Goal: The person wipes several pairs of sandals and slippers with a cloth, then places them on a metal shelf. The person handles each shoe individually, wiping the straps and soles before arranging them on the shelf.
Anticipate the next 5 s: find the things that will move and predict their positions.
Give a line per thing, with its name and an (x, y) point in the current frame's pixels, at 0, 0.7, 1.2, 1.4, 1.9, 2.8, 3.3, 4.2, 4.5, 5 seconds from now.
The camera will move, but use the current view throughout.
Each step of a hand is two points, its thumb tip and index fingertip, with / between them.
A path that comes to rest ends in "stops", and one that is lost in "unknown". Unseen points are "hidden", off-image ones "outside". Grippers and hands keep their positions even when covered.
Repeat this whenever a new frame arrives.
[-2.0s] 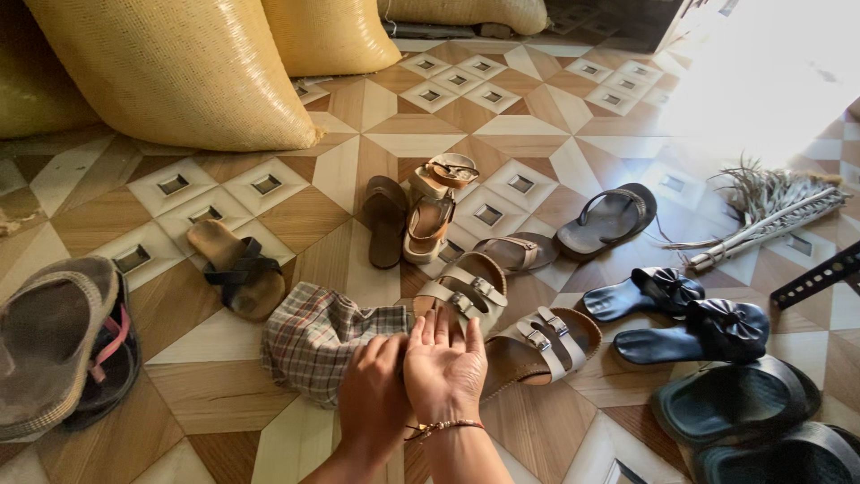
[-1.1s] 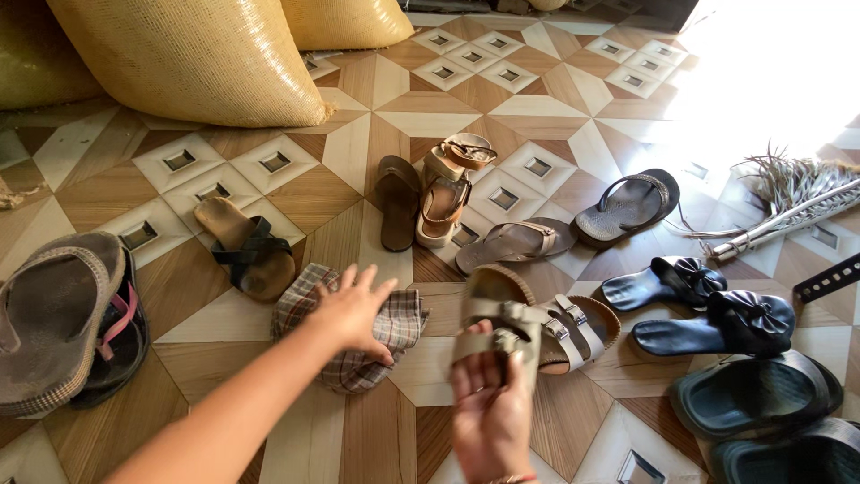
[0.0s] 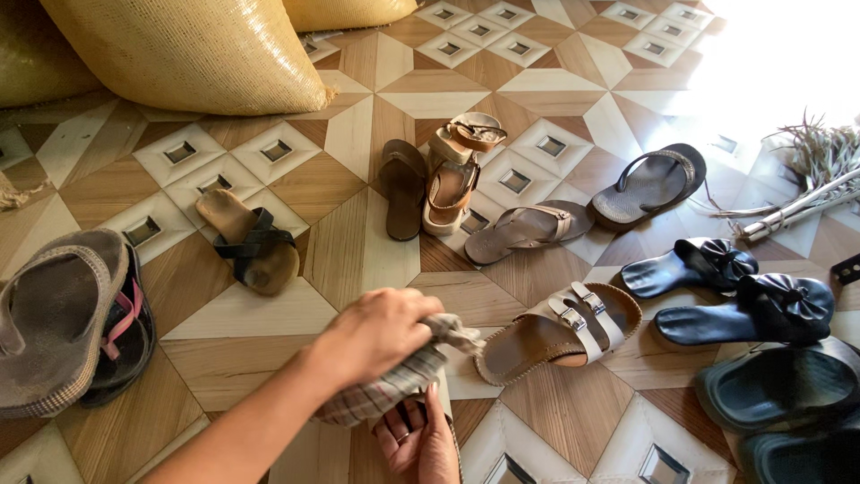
plaid cloth: (396, 372) (391, 376) (366, 348) (351, 335) (410, 316) (361, 317) (397, 329) (355, 353) (358, 347) (333, 394)
beige two-buckle sandal: (423, 410) (427, 442) (435, 375) (443, 367) (456, 391) (444, 370) (447, 383) (443, 375) stops
left hand: (431, 328)/(439, 318) (443, 363)/(457, 346) (373, 300)/(400, 283) (378, 287)/(380, 265) (465, 362)/(479, 356) (382, 312)/(404, 297) (429, 355)/(455, 333) (372, 314)/(395, 294) (395, 372)/(421, 330) (344, 348)/(357, 341)
right hand: (437, 385)/(409, 379) (439, 398)/(415, 378) (472, 358)/(434, 348) (442, 354)/(436, 343) (431, 374)/(436, 353) (423, 378)/(433, 345) (426, 379)/(437, 356) (428, 371)/(433, 349) (433, 369)/(437, 360) (449, 354)/(440, 360)

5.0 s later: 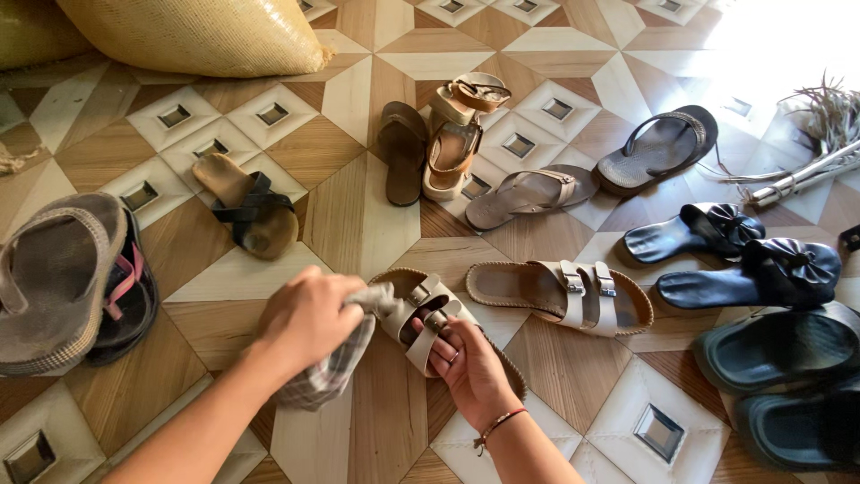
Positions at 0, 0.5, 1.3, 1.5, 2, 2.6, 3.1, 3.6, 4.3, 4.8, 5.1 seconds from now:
plaid cloth: (333, 347) (354, 339) (335, 350) (376, 326) (352, 360) (349, 365) (348, 367) (323, 364) (327, 349) (292, 367) (291, 372)
left hand: (345, 306)/(359, 300) (396, 345)/(411, 298) (338, 323)/(355, 302) (408, 329)/(420, 290) (386, 409)/(402, 357) (378, 419)/(397, 362) (377, 422)/(397, 368) (331, 346)/(339, 328) (371, 371)/(392, 315) (332, 394)/(356, 353) (324, 361)/(341, 332)
right hand: (450, 315)/(440, 321) (457, 317)/(439, 319) (455, 316)/(428, 310) (452, 313)/(438, 318) (448, 317)/(427, 318) (436, 329)/(428, 324) (430, 330)/(423, 316) (430, 329)/(420, 315) (431, 329)/(421, 315) (432, 329)/(421, 315) (436, 331)/(429, 321)

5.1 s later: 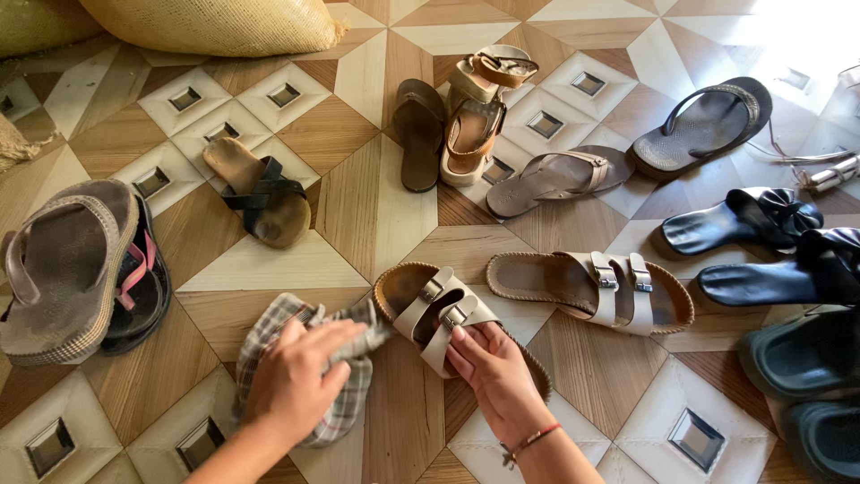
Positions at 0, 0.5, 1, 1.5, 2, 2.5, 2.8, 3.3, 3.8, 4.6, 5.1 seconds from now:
plaid cloth: (309, 367) (367, 384) (370, 341) (403, 341) (407, 405) (419, 272) (397, 296) (402, 393) (395, 350) (361, 383) (280, 371)
left hand: (343, 356)/(360, 326) (356, 338)/(366, 313) (353, 301)/(362, 303) (425, 353)/(420, 287) (432, 461)/(446, 405) (419, 256)/(426, 209) (412, 292)/(409, 239) (408, 394)/(410, 351) (397, 292)/(402, 270) (398, 399)/(403, 376) (454, 328)/(456, 283)
right hand: (460, 327)/(452, 315) (428, 379)/(450, 330) (452, 323)/(454, 327) (464, 312)/(464, 318) (480, 311)/(477, 312) (481, 311)/(482, 309) (460, 309)/(464, 312) (458, 312)/(453, 314) (451, 384)/(502, 322) (471, 397)/(515, 341) (480, 338)/(491, 296)

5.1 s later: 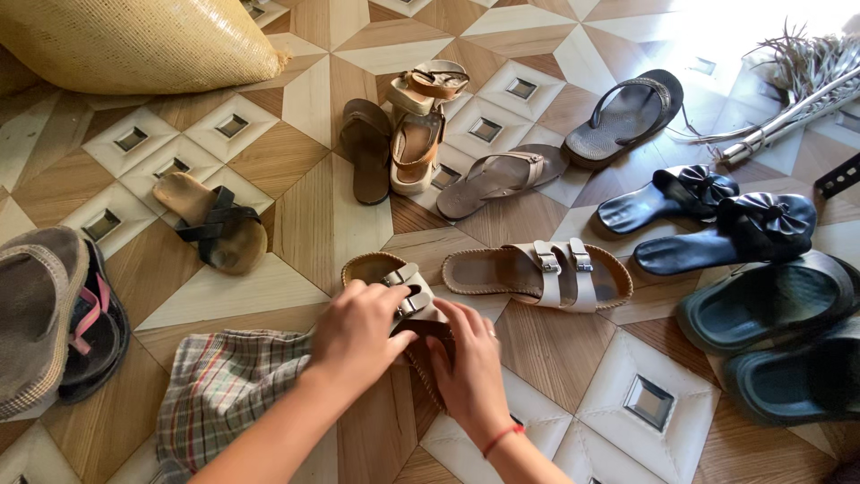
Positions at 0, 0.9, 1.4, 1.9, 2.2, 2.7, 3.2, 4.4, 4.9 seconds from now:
beige two-buckle sandal: (407, 329) (407, 343) (411, 348) (410, 350) (412, 345) (409, 347) (398, 348) (397, 353) (404, 357)
left hand: (407, 335)/(405, 290) (393, 318)/(398, 292) (392, 312)/(396, 285) (387, 309)/(390, 281) (379, 316)/(384, 276) (386, 322)/(387, 282) (381, 323)/(396, 278) (406, 315)/(414, 290) (384, 338)/(399, 314)
right hand: (432, 340)/(437, 298) (422, 322)/(416, 290) (412, 318)/(414, 299) (416, 318)/(424, 296) (429, 322)/(429, 310) (425, 332)/(424, 300) (412, 345)/(412, 310) (416, 347)/(417, 310) (412, 360)/(414, 328)

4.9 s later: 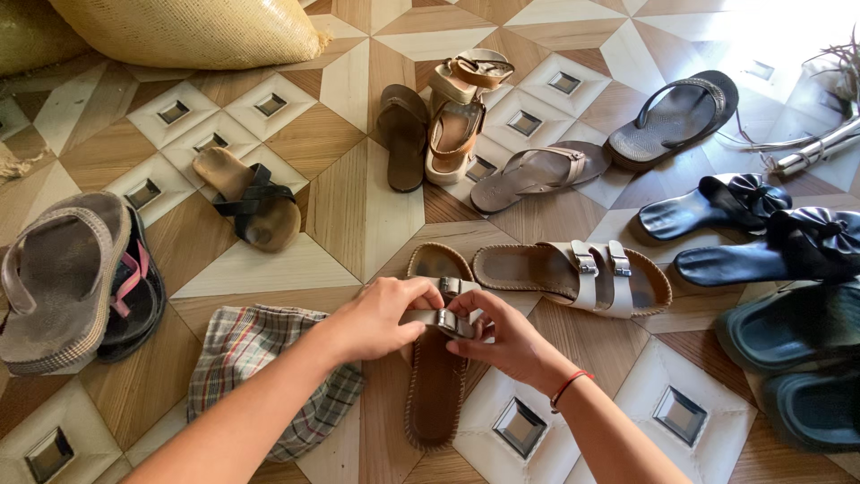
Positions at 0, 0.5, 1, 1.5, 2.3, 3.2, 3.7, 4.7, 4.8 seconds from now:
beige two-buckle sandal: (438, 346) (437, 348) (432, 344) (429, 344) (428, 343) (425, 333) (474, 320) (606, 356) (607, 357)
left hand: (420, 325)/(435, 303) (418, 327)/(432, 297) (419, 327)/(427, 307) (416, 323)/(434, 309) (403, 305)/(403, 275) (404, 312)/(404, 303) (452, 294)/(455, 279) (597, 317)/(602, 310) (602, 316)/(601, 307)
right hand: (447, 349)/(449, 317) (444, 323)/(449, 330) (446, 322)/(454, 335) (443, 325)/(446, 336) (472, 304)/(470, 298) (484, 305)/(481, 288) (543, 308)/(542, 293) (672, 385)/(681, 376) (669, 385)/(679, 378)

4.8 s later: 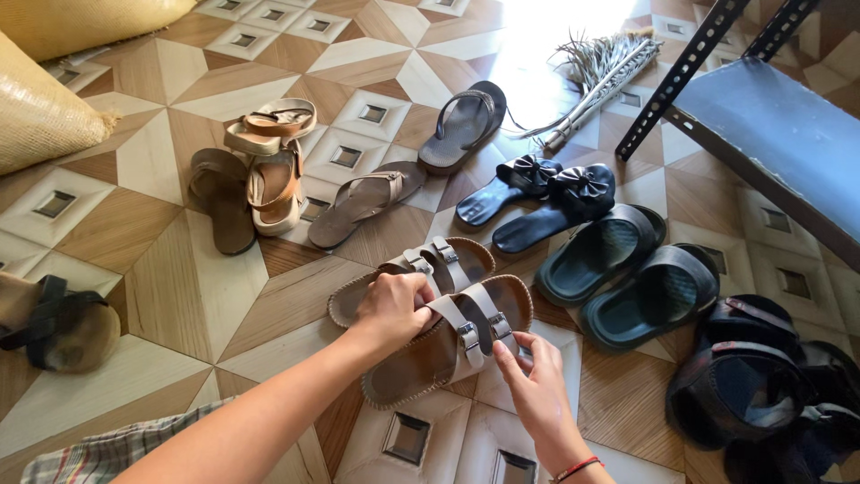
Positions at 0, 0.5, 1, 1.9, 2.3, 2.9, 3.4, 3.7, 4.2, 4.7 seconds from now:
black strapped sport sandal: (804, 423) (804, 423) (804, 423) (804, 423) (804, 423) (804, 423) (809, 476) (798, 469) (812, 479) outside
left hand: (430, 309)/(429, 300) (442, 308)/(433, 288) (435, 298)/(438, 297) (488, 307)/(489, 281) (587, 347)/(600, 312) (812, 483)/(805, 442) outside/(850, 470) (804, 476)/(812, 460) (815, 473)/(803, 468) outside
right hand: (498, 347)/(512, 336) (504, 338)/(512, 333) (507, 337)/(512, 335) (594, 445)/(605, 400) outside/(753, 468) outside outside outside outside outside

